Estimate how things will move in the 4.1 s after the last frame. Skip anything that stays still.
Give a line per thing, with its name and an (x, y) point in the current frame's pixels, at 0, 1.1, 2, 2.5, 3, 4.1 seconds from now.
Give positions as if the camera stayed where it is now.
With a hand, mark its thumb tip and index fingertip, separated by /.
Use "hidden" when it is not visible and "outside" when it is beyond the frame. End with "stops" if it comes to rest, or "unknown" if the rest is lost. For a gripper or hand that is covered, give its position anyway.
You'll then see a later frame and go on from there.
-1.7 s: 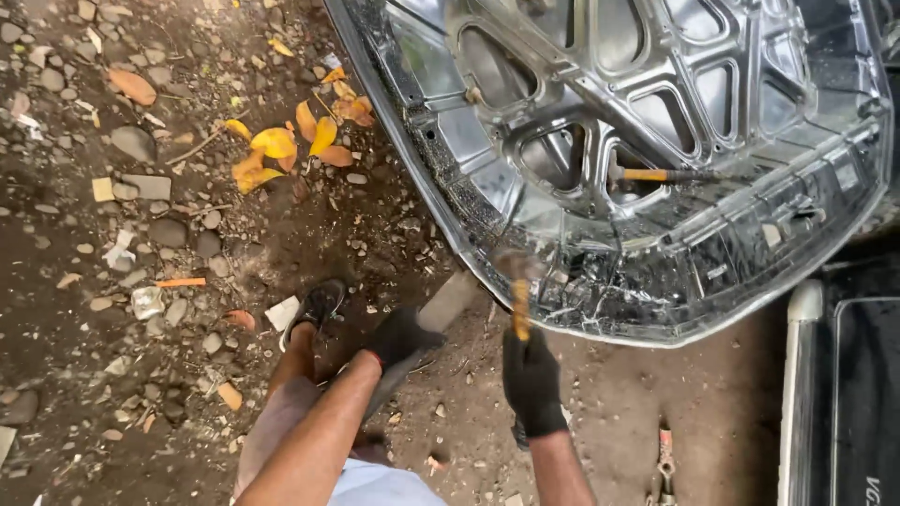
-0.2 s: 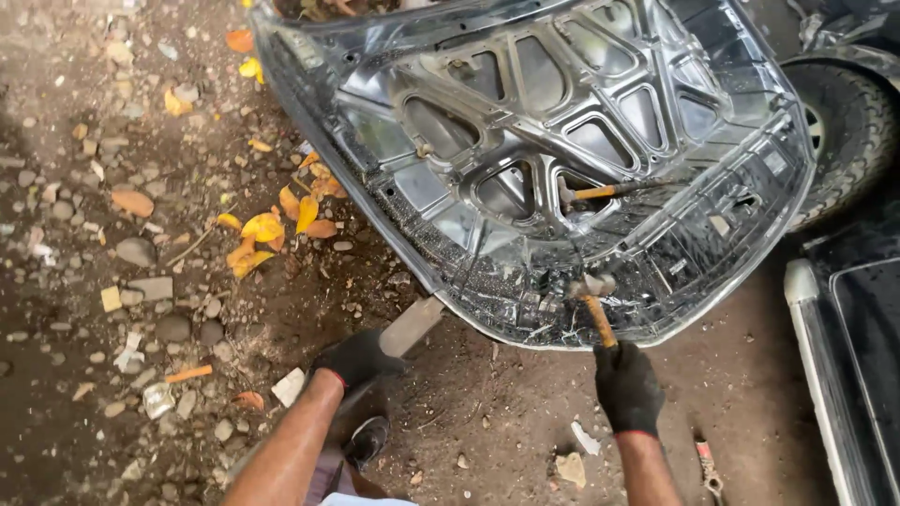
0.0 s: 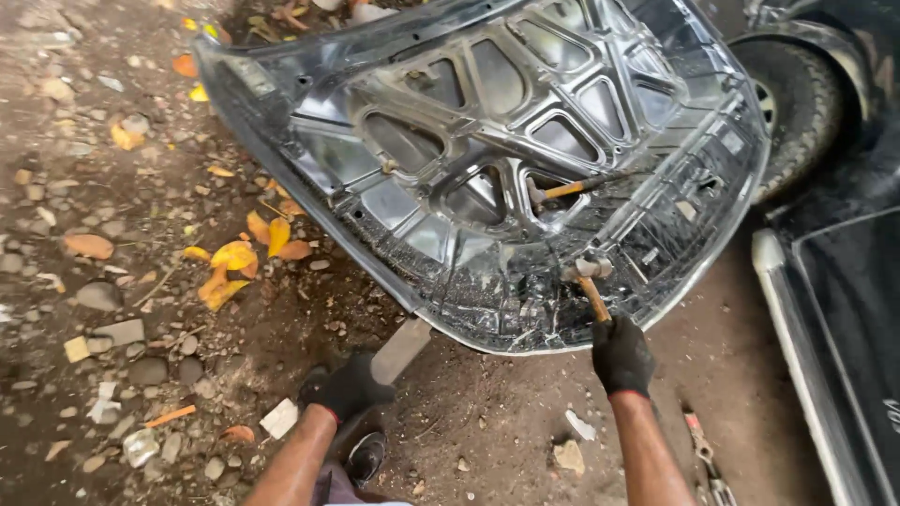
flat steel pry bar: (371, 379) (406, 419) (412, 455) (445, 453) (409, 423) (470, 460)
left hand: (393, 395)/(382, 367) (437, 415)/(398, 387) (429, 400)/(414, 409) (460, 389)/(458, 392) (442, 392)/(436, 396) (462, 388)/(462, 404)
right hand: (598, 324)/(609, 331) (463, 392)/(463, 409) outside outside (389, 479)/(409, 471) outside/(479, 503)

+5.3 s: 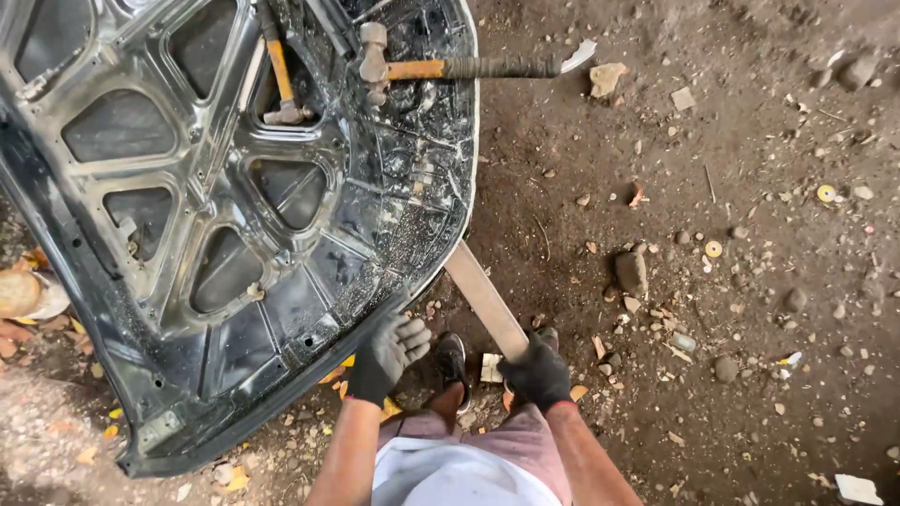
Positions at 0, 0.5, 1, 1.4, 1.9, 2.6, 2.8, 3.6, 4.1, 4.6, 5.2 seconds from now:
flat steel pry bar: (499, 320) (488, 321) (496, 321) (482, 349) (487, 346) (485, 342) (485, 341) (551, 266) (578, 200) (564, 209) (569, 198)
left hand: (392, 319)/(408, 316) (443, 327)/(437, 332) (340, 243)/(338, 236) (359, 217)/(350, 211) (326, 216)/(330, 211) (317, 229)/(325, 212) (323, 224)/(325, 218) (499, 298)/(484, 286) (505, 192)/(510, 184) (514, 197)/(513, 195) (514, 182)/(511, 186)
right hand: (500, 366)/(524, 334) (486, 374)/(502, 359) (509, 376)/(527, 351) (475, 395)/(492, 378) (480, 378)/(504, 346) (477, 372)/(499, 361) (477, 369)/(499, 361) (585, 297)/(582, 265) (639, 211)/(625, 168) (621, 217)/(614, 189) (625, 207)/(620, 182)

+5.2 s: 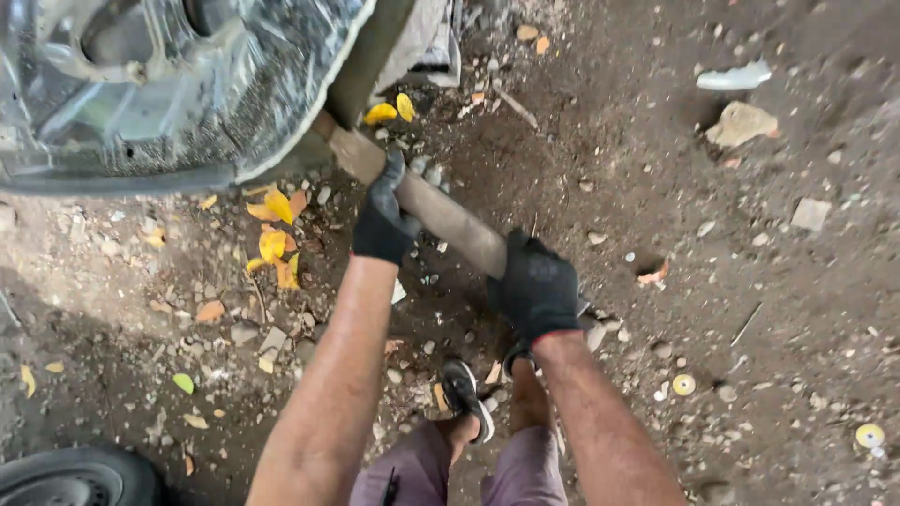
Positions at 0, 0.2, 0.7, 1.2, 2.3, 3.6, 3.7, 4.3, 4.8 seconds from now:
flat steel pry bar: (443, 218) (451, 212) (450, 223) (460, 218) (490, 181) (523, 182) (515, 186) (487, 188) (484, 179)
left hand: (395, 153)/(406, 157) (397, 144)/(404, 148) (378, 135)/(398, 143) (400, 137)/(431, 133) (407, 167)/(382, 147) (374, 117)/(375, 94) (379, 121)/(376, 105) (353, 123)/(363, 99) (342, 106)/(371, 96)
right hand: (491, 276)/(513, 248) (498, 276)/(519, 247) (500, 282)/(518, 230) (516, 308)/(491, 231) (552, 269)/(568, 204) (574, 276)/(576, 184) (568, 288)/(554, 220) (548, 268)/(542, 211) (554, 253)/(538, 212)

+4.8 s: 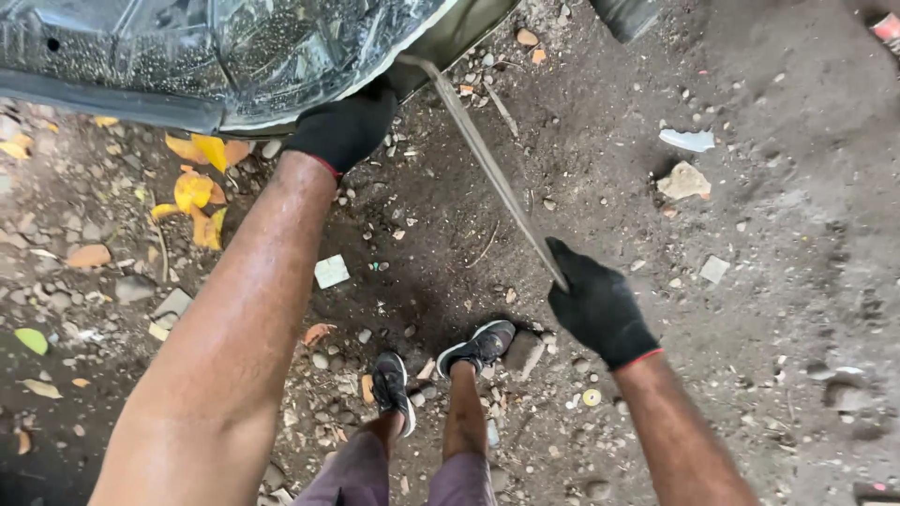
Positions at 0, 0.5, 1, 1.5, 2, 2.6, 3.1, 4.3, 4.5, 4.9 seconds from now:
flat steel pry bar: (503, 190) (467, 227) (480, 233) (399, 234) (381, 219) (363, 221) (406, 224) (390, 214) (394, 207) (385, 213)
left hand: (362, 60)/(399, 60) (369, 93)/(362, 74) (367, 87)/(357, 61) unknown
right hand: (557, 284)/(552, 239) (500, 348)/(501, 305) (492, 317)/(442, 279) (404, 277)/(379, 268) (372, 236)/(355, 232) (364, 224)/(345, 221) (391, 240)/(404, 188) (368, 228)/(392, 157) (369, 232)/(409, 158) (370, 273)/(399, 200)

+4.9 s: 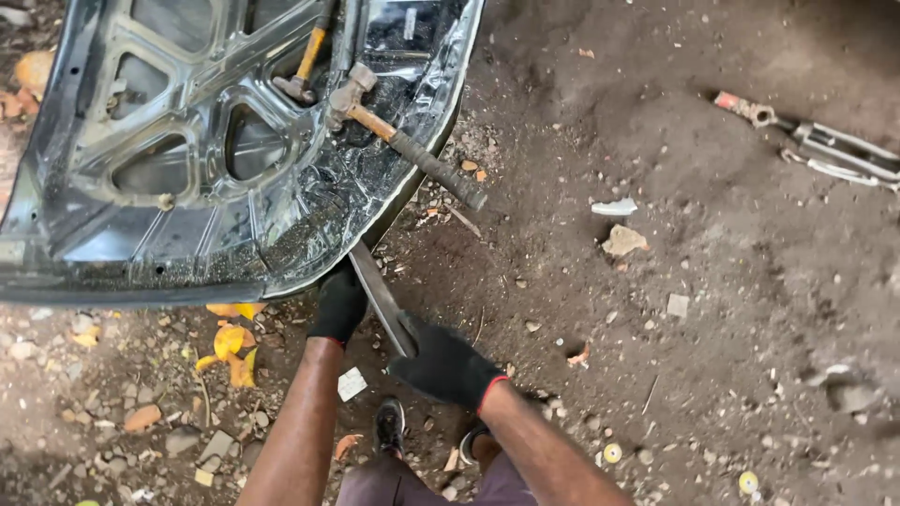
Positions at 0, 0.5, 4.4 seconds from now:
flat steel pry bar: (397, 326) (383, 325) (390, 353)
left hand: (363, 276)/(361, 267) (375, 326)/(397, 316) (419, 374)/(380, 377)
right hand: (394, 370)/(404, 314) (394, 369)/(392, 340) (544, 243)/(539, 268)

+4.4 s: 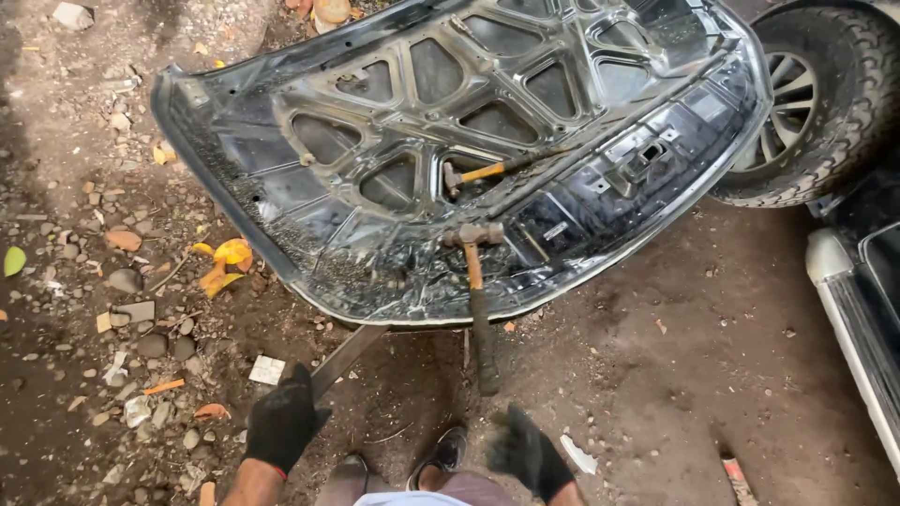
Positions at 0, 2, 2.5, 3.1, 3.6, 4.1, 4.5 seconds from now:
flat steel pry bar: (326, 374) (406, 304) stops
small hammer with yellow and black handle: (502, 167) (502, 167) (502, 167) (524, 70) (587, 56) stops
left hand: (329, 411)/(302, 383) (459, 333)/(424, 324) unknown
right hand: (512, 409)/(491, 423) (598, 238)/(595, 223) (580, 134)/(572, 118) (559, 78)/(562, 83) (608, 75)/(616, 81) (509, 39)/(511, 36) (499, 39)/(508, 35)

